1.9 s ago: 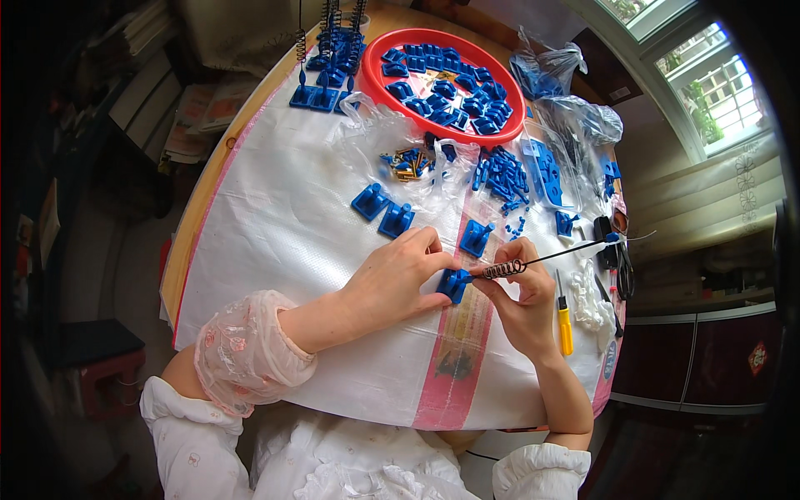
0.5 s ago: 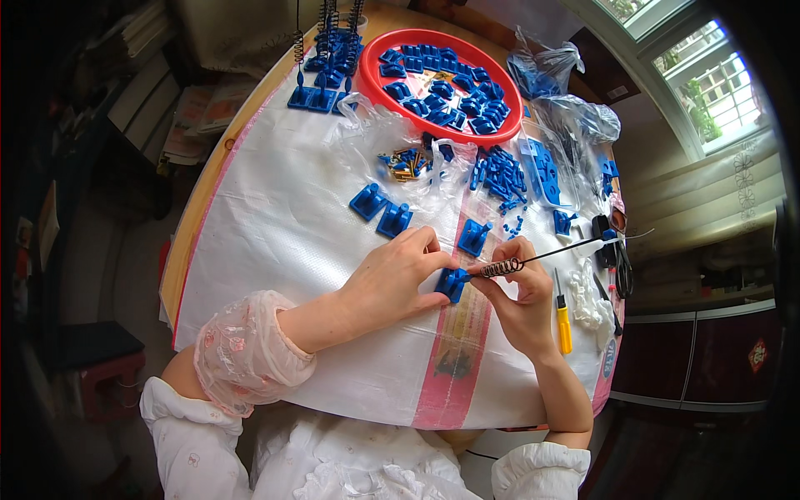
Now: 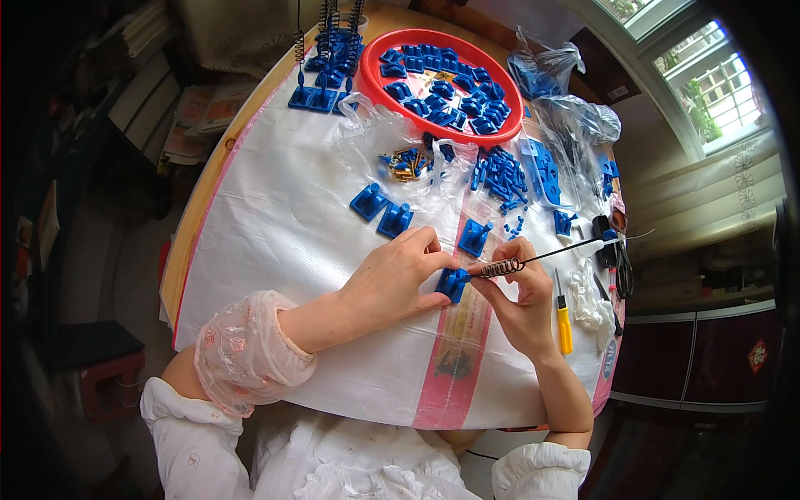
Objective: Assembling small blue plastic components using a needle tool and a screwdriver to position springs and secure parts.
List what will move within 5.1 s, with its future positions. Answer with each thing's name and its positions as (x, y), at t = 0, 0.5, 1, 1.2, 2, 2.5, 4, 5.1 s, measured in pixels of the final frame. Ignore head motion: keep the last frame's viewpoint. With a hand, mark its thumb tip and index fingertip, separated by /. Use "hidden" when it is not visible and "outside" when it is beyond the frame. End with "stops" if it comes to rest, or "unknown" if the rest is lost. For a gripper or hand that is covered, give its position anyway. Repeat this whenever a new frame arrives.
black spring rod on blue plastic base: (496, 270) (497, 270) (497, 270) (496, 270) (496, 269) (496, 267) (457, 232) (479, 243)

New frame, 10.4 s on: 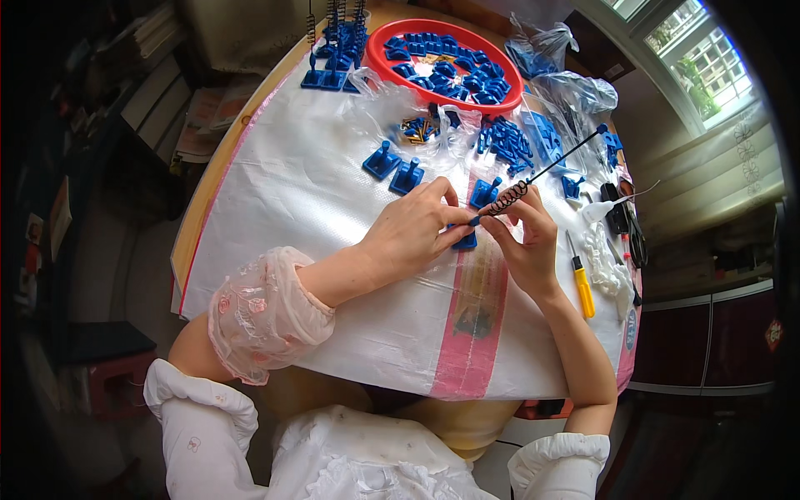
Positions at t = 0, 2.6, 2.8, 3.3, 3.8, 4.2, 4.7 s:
black spring rod on blue plastic base: (504, 201) (504, 202) (504, 204) (504, 223) (509, 235) (504, 231) (490, 226)
left hand: (467, 231)/(464, 223) (467, 231)/(464, 225) (466, 233)/(464, 226) (464, 240)/(476, 224) (470, 247)/(484, 229) (466, 243)/(482, 228) (458, 240)/(472, 225)

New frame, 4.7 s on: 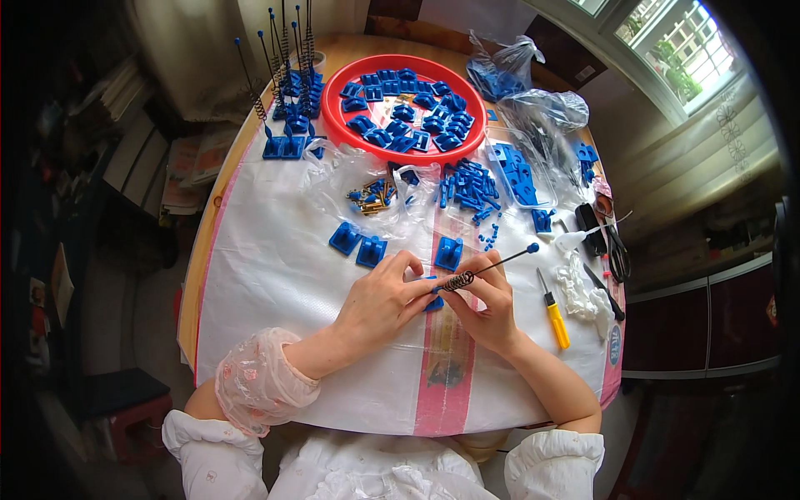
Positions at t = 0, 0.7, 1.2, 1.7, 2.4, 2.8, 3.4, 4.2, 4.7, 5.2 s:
black spring rod on blue plastic base: (456, 282) (450, 278) (480, 269) (491, 265) (494, 283) (494, 285) (491, 275) stops
right hand: (441, 293)/(444, 282) (440, 291)/(445, 282) (449, 283)/(451, 272) (454, 280)/(451, 268) (454, 290)/(451, 276) (454, 290)/(451, 276) (451, 289)/(451, 279) stops

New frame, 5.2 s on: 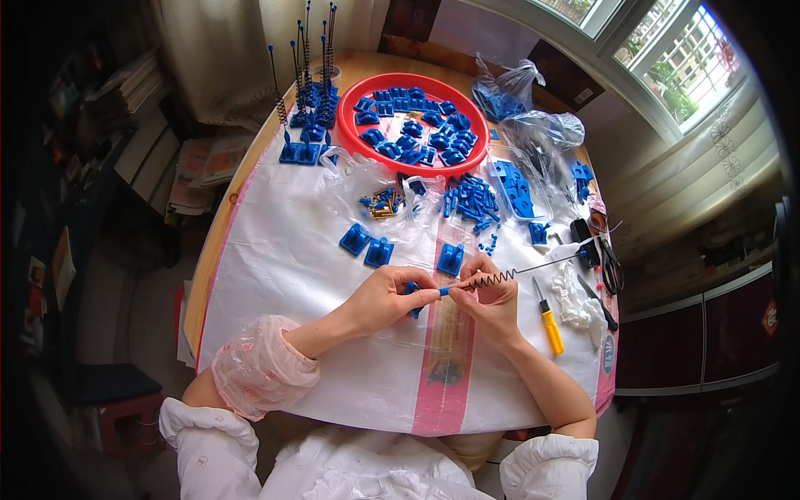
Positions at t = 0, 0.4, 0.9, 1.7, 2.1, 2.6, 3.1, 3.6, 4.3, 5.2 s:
black spring rod on blue plastic base: (485, 280) (486, 281) (485, 281) (483, 282) (483, 281) (482, 280) (479, 278) (479, 277) (486, 269) (494, 266)
left hand: (438, 294)/(438, 298) (438, 297)/(438, 298) (438, 294)/(439, 298) (436, 297)/(437, 299) (436, 297)/(436, 300) (435, 295)/(435, 301) (435, 298)/(433, 296) (431, 297)/(430, 300) (430, 305)/(429, 266) (432, 309)/(436, 279)
right hand: (447, 295)/(450, 289) (447, 294)/(450, 289) (447, 296)/(451, 291) (444, 295)/(447, 290) (443, 295)/(448, 291) (442, 295)/(446, 290) (442, 295)/(446, 289) (444, 293)/(442, 286) (454, 283)/(455, 284) (463, 281)/(465, 279)

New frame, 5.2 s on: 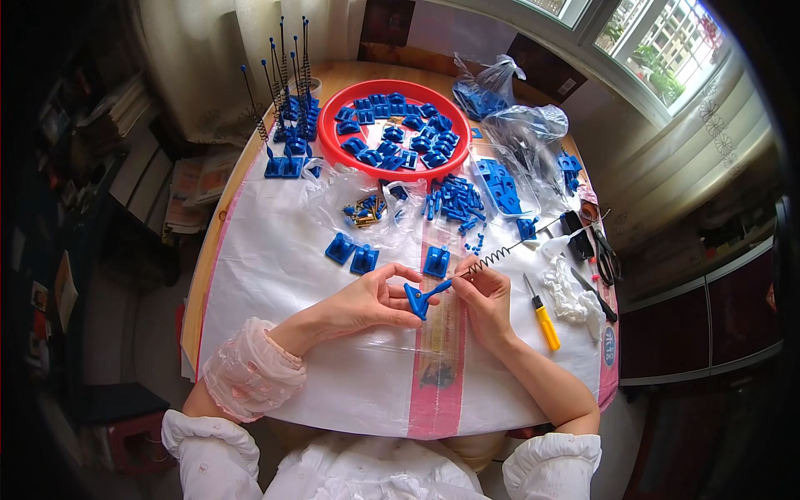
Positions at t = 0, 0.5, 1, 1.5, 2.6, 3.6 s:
left hand: (419, 313)/(424, 282) (413, 286)/(416, 295) (402, 268)/(430, 303) (400, 268)/(426, 310) (410, 282)/(415, 271) (404, 284)/(411, 277)

